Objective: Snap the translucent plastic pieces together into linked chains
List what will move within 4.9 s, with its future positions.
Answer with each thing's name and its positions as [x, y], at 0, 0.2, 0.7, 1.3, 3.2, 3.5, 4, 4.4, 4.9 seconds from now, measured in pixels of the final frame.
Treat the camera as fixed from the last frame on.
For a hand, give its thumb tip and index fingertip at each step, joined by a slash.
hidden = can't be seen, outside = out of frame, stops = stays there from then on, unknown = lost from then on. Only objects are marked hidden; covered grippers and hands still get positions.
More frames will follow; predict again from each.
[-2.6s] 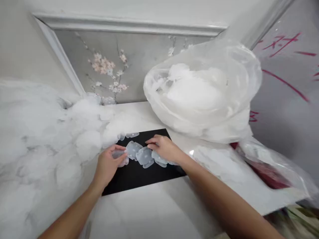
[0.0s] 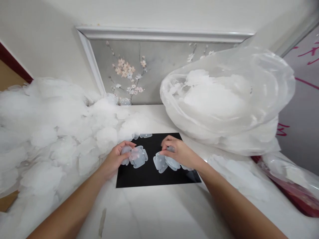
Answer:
bunch of translucent plastic pieces: [167, 161] [166, 168] [170, 164] [166, 171] hidden hidden hidden hidden hidden
left hand: [133, 153]/[135, 147] [133, 154]/[135, 148] [136, 154]/[137, 148] [132, 146]/[137, 147] [115, 147]/[121, 144] [114, 146]/[115, 137] [127, 150]/[133, 142] [132, 153]/[131, 135] [132, 152]/[134, 153]
right hand: [160, 151]/[165, 154] [150, 150]/[149, 149] [156, 139]/[156, 143] [146, 150]/[151, 158] unknown

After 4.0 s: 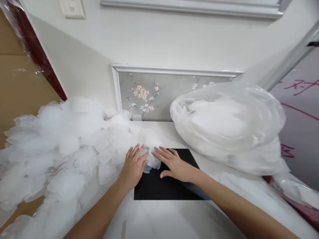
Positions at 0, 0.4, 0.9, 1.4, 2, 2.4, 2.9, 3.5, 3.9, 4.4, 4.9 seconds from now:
translucent plastic piece: hidden hidden [169, 169] [187, 177] hidden hidden hidden hidden hidden hidden hidden
translucent plastic piece: hidden hidden hidden hidden hidden hidden hidden [164, 166] [156, 160] stops
translucent plastic piece: hidden hidden hidden hidden hidden hidden hidden [187, 171] [176, 167] stops
left hand: [147, 160]/[151, 153] [149, 163]/[149, 147] [151, 162]/[152, 164] [157, 158]/[157, 161] [119, 156]/[125, 152] [125, 147]/[127, 149] [149, 159]/[150, 155] [170, 167]/[167, 161] [147, 146]/[155, 148] [157, 170]/[162, 159] [158, 157]/[159, 154]
right hand: [159, 173]/[151, 153] [157, 164]/[154, 152] [171, 162]/[167, 163] [175, 159]/[174, 162] [177, 142]/[171, 131] [129, 233]/outside [166, 174]/[170, 183] [179, 160]/[177, 160] [180, 162]/[175, 157] [181, 164]/[175, 157] [178, 164]/[174, 156]

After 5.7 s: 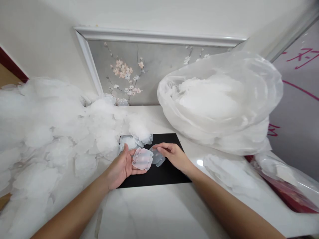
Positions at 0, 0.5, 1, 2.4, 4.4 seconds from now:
translucent plastic piece: [143, 159] [148, 161] [149, 163] [194, 141] hidden
translucent plastic piece: [158, 156] [158, 164] [159, 167] hidden hidden
left hand: [127, 142]/[147, 151] [150, 163]/[146, 153] [151, 173]/[148, 151] [164, 201]/[167, 177] [172, 228]/[166, 237]
right hand: [157, 147]/[152, 149] [151, 152]/[153, 156] [151, 154]/[154, 158] [182, 134]/[184, 135] [208, 74]/[209, 77]

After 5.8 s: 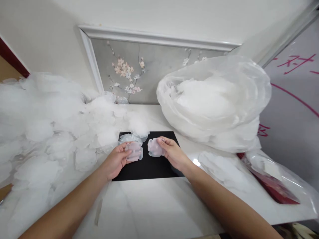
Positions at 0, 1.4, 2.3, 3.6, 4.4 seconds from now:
translucent plastic piece: [134, 151] [134, 153] [134, 176] stops
translucent plastic piece: [156, 147] [152, 152] [146, 170] [155, 176] [155, 176]
left hand: [135, 149]/[137, 145] [121, 136]/[136, 143] [126, 157]/[128, 156] [127, 145]/[128, 147] [110, 134]/[111, 135]
right hand: [158, 138]/[155, 144] [158, 137]/[152, 144] [143, 164]/[142, 162] [152, 147]/[151, 140] [152, 145]/[151, 142]

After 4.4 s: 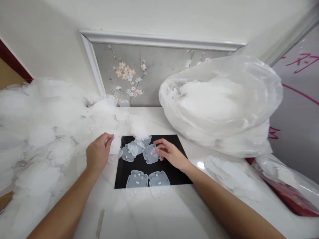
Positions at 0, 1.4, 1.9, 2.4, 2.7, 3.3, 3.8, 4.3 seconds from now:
translucent plastic piece: [132, 150] [134, 153] [135, 153] [135, 153] [136, 154] [136, 154] [136, 162] [137, 162]
left hand: [112, 138]/[113, 139] [121, 139]/[136, 143] [121, 138]/[136, 142] [122, 138]/[137, 142] [122, 139]/[137, 143] [121, 139]/[138, 143] [131, 148]/[136, 143] [123, 140]/[135, 139]
right hand: [155, 150]/[155, 146] [162, 138]/[155, 144] [162, 137]/[155, 143] [162, 137]/[154, 144] [162, 137]/[154, 143] [164, 136]/[152, 144] [160, 143]/[156, 144] [166, 138]/[158, 141]

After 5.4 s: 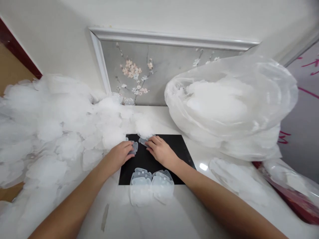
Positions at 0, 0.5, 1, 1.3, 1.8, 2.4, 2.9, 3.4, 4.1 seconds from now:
translucent plastic piece: [132, 147] [136, 150] [135, 149] [136, 150] [137, 148] [140, 179] stops
translucent plastic piece: [145, 141] [153, 146] [155, 150] [157, 150] [158, 151] [162, 183] stops
translucent plastic piece: hidden hidden hidden hidden hidden [121, 147] [132, 147] [136, 149] [138, 151]
translucent plastic piece: hidden hidden hidden hidden hidden [146, 136] [155, 142] [158, 149] [159, 150]
left hand: [137, 153]/[136, 152] [131, 140]/[136, 143] [125, 135]/[136, 139] [123, 135]/[137, 141] [122, 132]/[138, 140] [126, 149]/[127, 141] [131, 143]/[130, 147] [127, 136]/[137, 139] [124, 135]/[139, 140]
right hand: [149, 147]/[146, 148] [158, 145]/[156, 139] [165, 136]/[156, 142] [166, 137]/[158, 142] [165, 136]/[155, 142] [148, 143]/[145, 135] [156, 138]/[161, 143] [168, 136]/[159, 142] [168, 138]/[159, 143]

